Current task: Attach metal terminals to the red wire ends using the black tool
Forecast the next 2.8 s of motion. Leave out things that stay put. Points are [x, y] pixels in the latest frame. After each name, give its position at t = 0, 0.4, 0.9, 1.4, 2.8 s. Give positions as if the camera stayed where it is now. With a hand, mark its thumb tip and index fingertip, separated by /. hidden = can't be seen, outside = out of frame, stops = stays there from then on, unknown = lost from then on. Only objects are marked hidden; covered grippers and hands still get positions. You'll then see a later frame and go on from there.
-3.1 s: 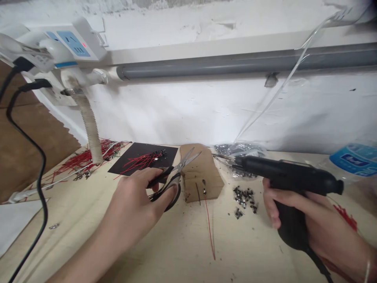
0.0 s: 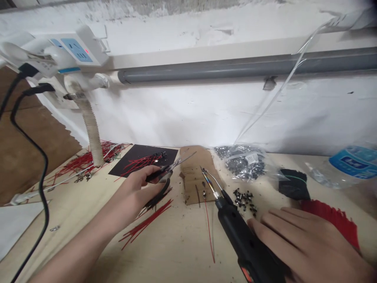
black-handled scissors: [167, 173] [169, 173] [176, 179] [171, 171] [179, 184]
black soldering gun: [247, 245] [247, 241] [247, 240] [301, 207] [296, 191]
left hand: [169, 180]/[169, 175] [170, 183]/[167, 179] [173, 188]/[171, 179] [171, 180]/[172, 181] [180, 192]/[181, 209]
right hand: [282, 249]/[247, 231] [280, 247]/[249, 227] [282, 248]/[249, 228] [272, 206]/[267, 207] [280, 199]/[268, 204]

